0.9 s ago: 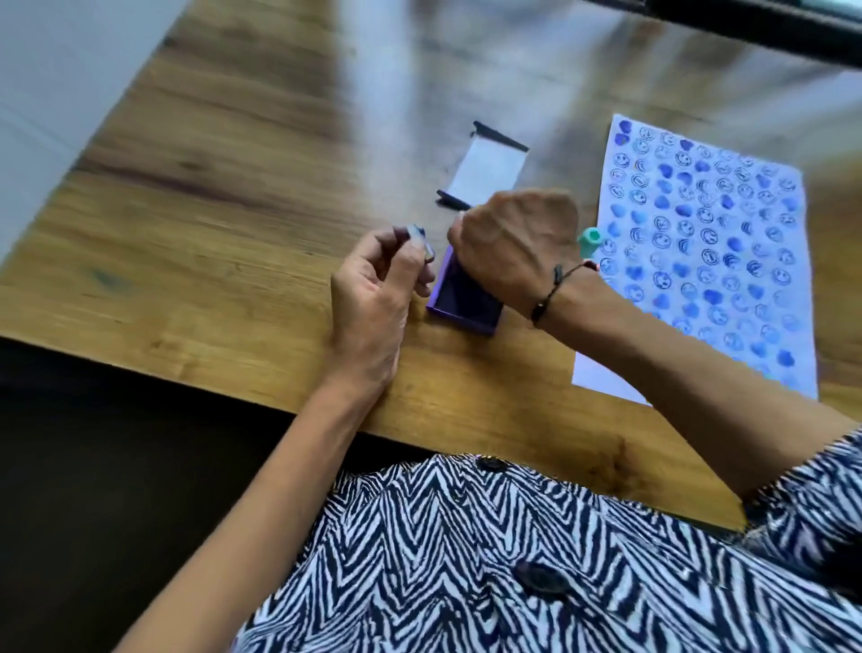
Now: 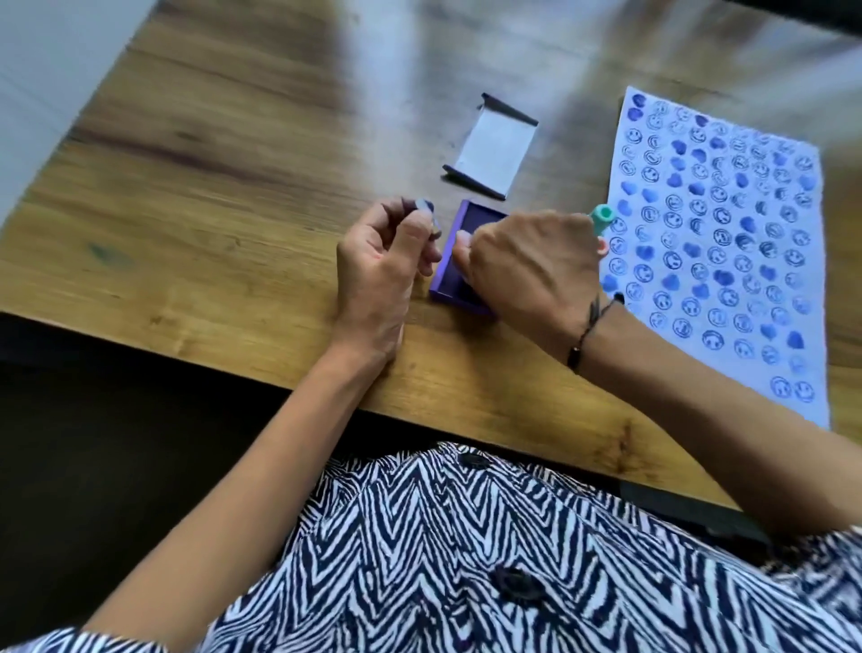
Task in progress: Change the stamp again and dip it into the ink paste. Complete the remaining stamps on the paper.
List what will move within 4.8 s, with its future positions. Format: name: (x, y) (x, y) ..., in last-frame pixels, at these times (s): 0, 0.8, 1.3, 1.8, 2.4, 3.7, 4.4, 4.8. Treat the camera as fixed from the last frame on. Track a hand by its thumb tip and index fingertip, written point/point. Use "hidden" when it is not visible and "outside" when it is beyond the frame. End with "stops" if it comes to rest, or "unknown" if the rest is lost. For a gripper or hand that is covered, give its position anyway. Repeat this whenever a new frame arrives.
small white stamp: hidden (707, 287) (786, 384) (765, 373) (765, 373) (845, 381) (785, 374) (689, 342)
round white stamp cap: (426, 213) (534, 254) (759, 426) (751, 414) (751, 418) (748, 372) (760, 362) (668, 331)
left hand: (424, 212)/(432, 212) (535, 248)/(545, 237) (776, 435)/(764, 399) (762, 418)/(750, 393) (769, 417)/(745, 398) (746, 368)/(740, 381) (751, 367)/(767, 357) (667, 329)/(677, 327)
right hand: (472, 228)/(511, 273) (764, 231)/(706, 287) (840, 345)/(791, 379) (809, 333)/(794, 379) (806, 329)/(770, 372) outside/(822, 384) (858, 329)/(772, 388) (740, 290)/(677, 356)

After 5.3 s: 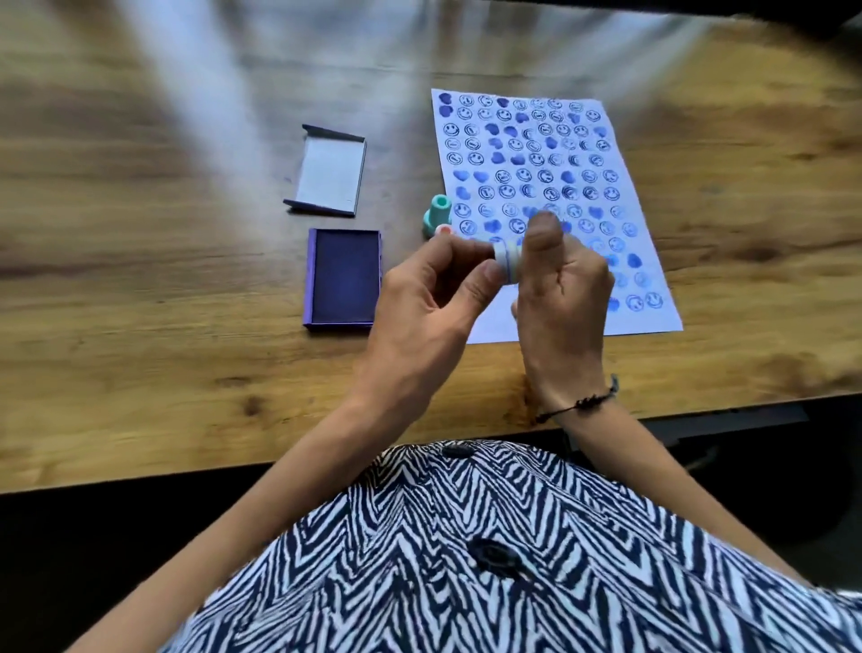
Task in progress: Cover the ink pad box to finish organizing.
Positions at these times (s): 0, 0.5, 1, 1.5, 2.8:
small white stamp: (512, 263) (446, 269) (441, 285) (441, 285) hidden
gray ink pad lid: (327, 172) (327, 172) (342, 161) (325, 124) (331, 286)
left hand: (502, 263)/(510, 257) (363, 218)/(366, 193) (361, 189)/(293, 127) (350, 182)/(266, 87) (287, 295)/(269, 228)
right hand: (545, 207)/(527, 277) (413, 258)/(445, 252) (431, 173)/(484, 207) (307, 55)/(287, 146) (324, 338)/(314, 242)

